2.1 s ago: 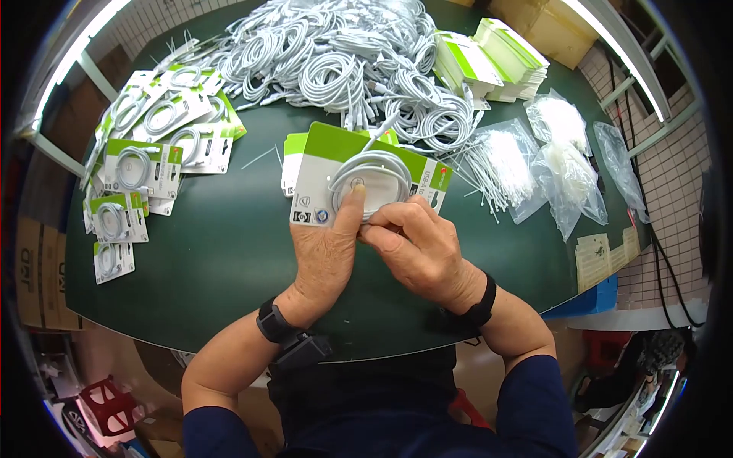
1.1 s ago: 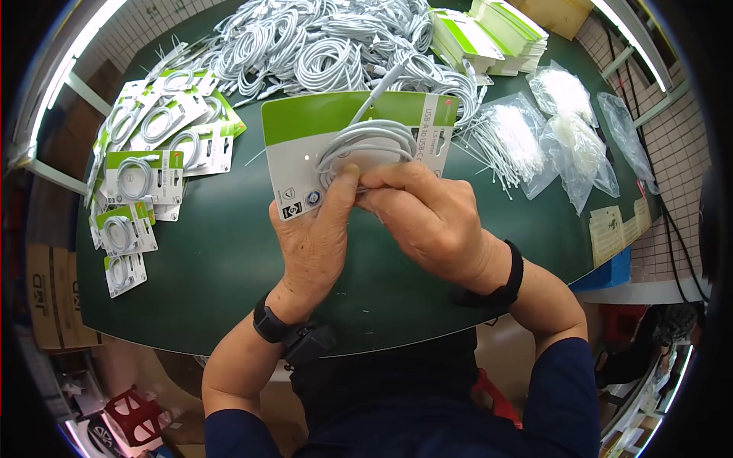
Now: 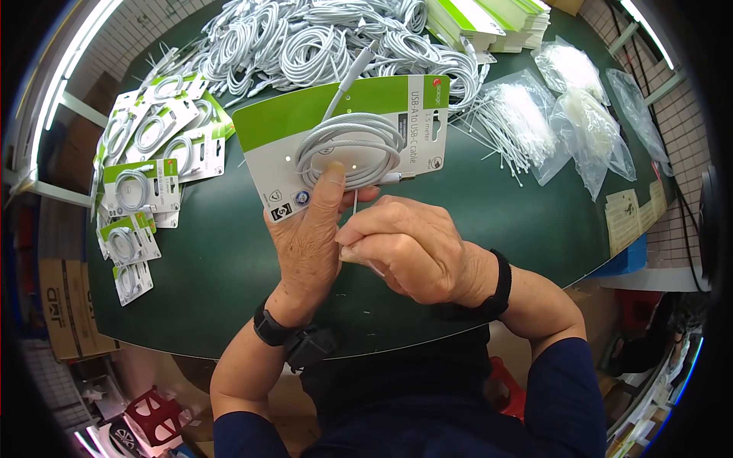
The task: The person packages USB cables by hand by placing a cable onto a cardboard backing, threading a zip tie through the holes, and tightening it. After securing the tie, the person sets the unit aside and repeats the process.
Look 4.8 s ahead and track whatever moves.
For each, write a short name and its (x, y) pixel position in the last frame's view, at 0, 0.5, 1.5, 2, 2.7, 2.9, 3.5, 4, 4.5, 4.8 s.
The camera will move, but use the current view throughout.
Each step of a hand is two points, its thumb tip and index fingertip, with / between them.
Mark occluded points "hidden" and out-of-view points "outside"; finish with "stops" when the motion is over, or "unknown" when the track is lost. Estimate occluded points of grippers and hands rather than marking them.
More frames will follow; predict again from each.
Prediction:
green and white cardboard backing: (342, 139) (360, 151) (364, 147) (360, 144) (361, 146) (371, 151) (375, 152) (365, 147) (401, 179) (403, 184)
coiled white USB cable: (350, 150) (365, 155) (369, 157) (365, 156) (367, 159) (380, 162) (371, 161) (360, 157) (397, 194) (398, 199)
white zip tie: (355, 220) (378, 200) (369, 205) (369, 208) (371, 215) (380, 212) (374, 214) (363, 204) (390, 231) (388, 236)
left hand: (334, 169)/(327, 143) (345, 174)/(344, 152) (348, 172)/(348, 152) (347, 172)/(349, 154) (347, 174)/(352, 160) (361, 184)/(366, 171) (356, 180)/(364, 169) (340, 173)/(341, 143) (377, 203)/(372, 159) (380, 204)/(372, 158)
right hand: (351, 249)/(356, 246) (375, 199)/(382, 191) (389, 221)/(361, 218) (398, 213)/(374, 212) (392, 203)/(374, 206) (395, 193)/(381, 192) (390, 206)/(379, 200) (510, 86)/(514, 73) (443, 179)/(410, 167) (431, 185)/(406, 176)

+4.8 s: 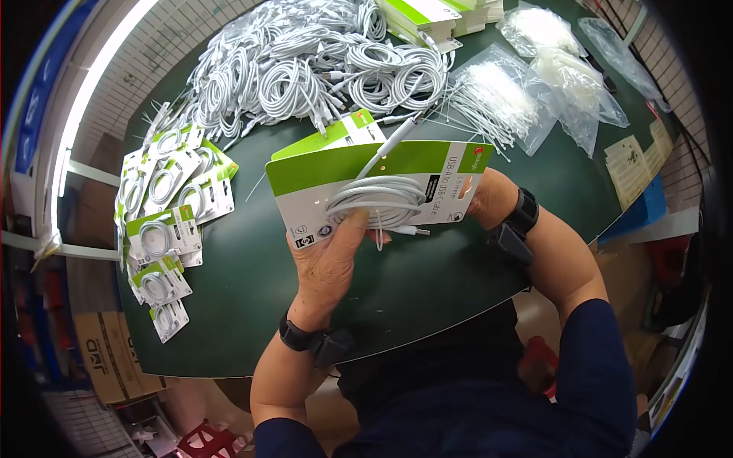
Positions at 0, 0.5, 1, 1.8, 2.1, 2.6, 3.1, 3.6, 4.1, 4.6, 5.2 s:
green and white cardboard backing: (376, 189) (374, 193) (373, 189) (347, 181) (356, 162) (368, 208) (369, 206) (362, 204) (360, 208) (365, 207) (366, 205)
coiled white USB cable: (374, 203) (374, 206) (363, 201) (344, 194) (353, 175) (368, 216) (368, 214) (363, 208) (361, 214) (366, 214) (348, 222)
white zip tie: (379, 237) (374, 223) hidden hidden hidden hidden hidden (358, 186) (356, 188) (359, 187) (376, 194)
left hand: (359, 211)/(345, 172) (361, 216)/(343, 177) (358, 210)/(356, 173) (348, 204)/(330, 169) (327, 192)/(294, 161) (350, 224)/(343, 180) (347, 221)/(350, 188) (344, 216)/(344, 207) (340, 222)/(342, 210) (343, 226)/(344, 216) (325, 222)/(321, 210)
right hand: (413, 182)/(391, 179) (379, 158)/(367, 169) (372, 171)/(372, 181) (392, 146)/(379, 139) (393, 144)/(388, 133) (392, 186)/(381, 172) (379, 196)/(373, 186) (381, 198)/(380, 188) (382, 203)/(381, 195) (391, 186)/(392, 175) (455, 129)/(464, 126)

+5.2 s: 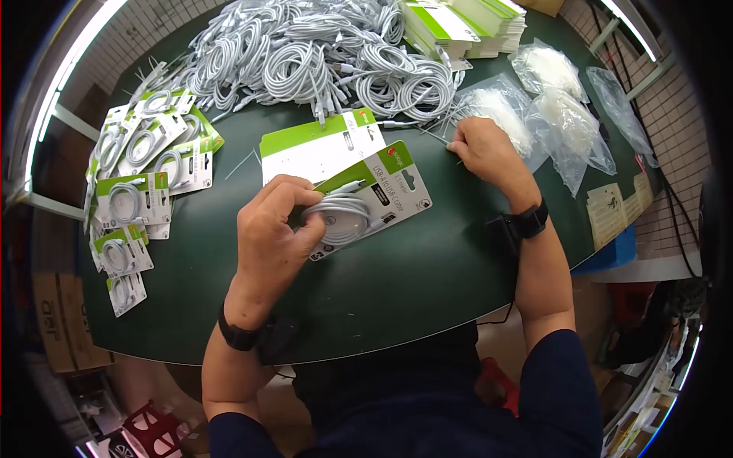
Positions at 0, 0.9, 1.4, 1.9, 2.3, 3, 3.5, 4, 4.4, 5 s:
green and white cardboard backing: (359, 204) (408, 238) (416, 249) (404, 236) (403, 234) (405, 233) (406, 234) (404, 232) (407, 236) (386, 249)
coiled white USB cable: (338, 219) (400, 245) (404, 254) (394, 241) (394, 240) (395, 239) (395, 239) (394, 237) (399, 244) (375, 250)
white zip tie: (374, 194) (399, 210) (404, 219) (393, 208) (393, 206) (395, 212) (395, 216) (395, 217) hidden hidden
white zip tie: (444, 141) (447, 149) (411, 171) (400, 171) (408, 195) (385, 177) (380, 184) (386, 220) (392, 248) (367, 193)
left hand: (313, 214)/(312, 201) (369, 248)/(377, 244) (374, 255)/(383, 251) (366, 245)/(373, 238) (365, 242)/(373, 237) (368, 240)/(376, 232) (366, 238)/(375, 231) (368, 237)/(376, 231) (372, 241)/(377, 242) (359, 234)/(359, 218)
right hand: (452, 146)/(460, 145) (441, 126)/(442, 131) (406, 154)/(401, 153) (395, 178)/(386, 176) (390, 176)/(390, 184) (382, 171)/(381, 176) (375, 182)/(377, 186) (382, 193)/(380, 200) (384, 225)/(379, 228) (389, 188)/(383, 175)

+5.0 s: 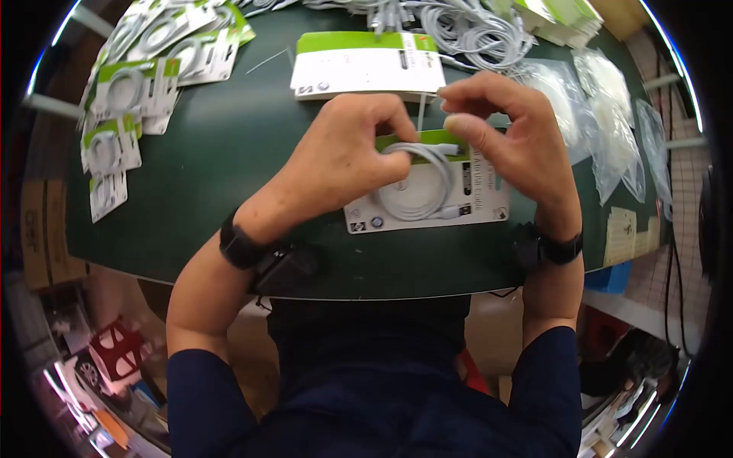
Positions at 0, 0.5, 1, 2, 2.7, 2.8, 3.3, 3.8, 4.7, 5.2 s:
green and white cardboard backing: (426, 183) (417, 184) (418, 197) (418, 198) (416, 195) (417, 193) (411, 189) (409, 186) (402, 178) (400, 179)
coiled white USB cable: (413, 181) (409, 181) (412, 191) (410, 193) (409, 191) (410, 190) (404, 187) (401, 184) (395, 179) (394, 179)
white zip tie: (421, 114) (423, 120) (411, 109) (421, 118) (425, 117) (429, 117) (431, 176) (417, 151) (411, 155) (409, 156)
left hand: (400, 158)/(404, 140) (393, 157)/(395, 140) (403, 167)/(404, 161) (396, 167)/(400, 158) (395, 167)/(403, 143) (396, 165)/(404, 144) (394, 160)/(404, 154) (387, 160)/(399, 149) (374, 155)/(394, 143) (375, 156)/(391, 144)
right hand: (455, 113)/(449, 97) (412, 135)/(424, 130) (414, 117)/(428, 114) (416, 137)/(423, 132) (419, 135)/(422, 129) (420, 131)/(425, 126) (423, 174)/(406, 158) (428, 178)/(412, 164) (419, 189)/(415, 186) (415, 189)/(410, 186)

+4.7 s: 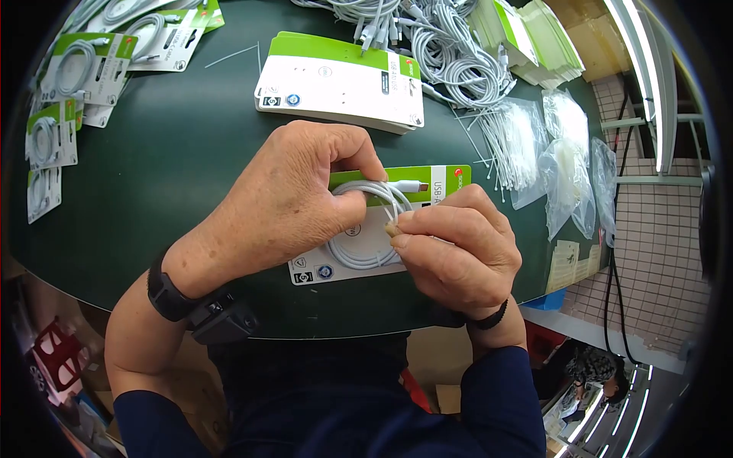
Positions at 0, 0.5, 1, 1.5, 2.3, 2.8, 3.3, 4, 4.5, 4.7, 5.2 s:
green and white cardboard backing: (376, 226) (373, 226) (369, 225) (370, 227) (378, 225) (415, 223) (414, 232) (414, 242) (421, 251) (416, 172) (412, 108)
coiled white USB cable: (369, 226) (366, 225) (361, 225) (359, 226) (363, 224) (382, 229) (381, 237) (397, 243) (411, 252) (391, 178) (390, 113)
white zip tie: (393, 205) (389, 205) (382, 202) (382, 204) (381, 195) (376, 200) (384, 219) (407, 183) (395, 183) hidden hidden
left hand: (348, 196)/(370, 184) (349, 197)/(366, 184) (346, 196)/(361, 184) (345, 198)/(362, 187) (350, 203)/(364, 192) (362, 202)/(386, 184) (353, 210)/(388, 192) (376, 247)/(425, 222) (384, 249)/(420, 232) (355, 173)/(388, 144) (346, 103)/(374, 35)
right hand: (395, 239)/(398, 244) (390, 238)/(391, 242) (386, 233)/(384, 223) (386, 233)/(381, 233) (395, 211)/(389, 209) (404, 221)/(393, 186) (392, 228)/(393, 198) (425, 172)/(435, 172) (415, 176)/(417, 176) (453, 152)/(435, 147) (448, 130)/(433, 122)

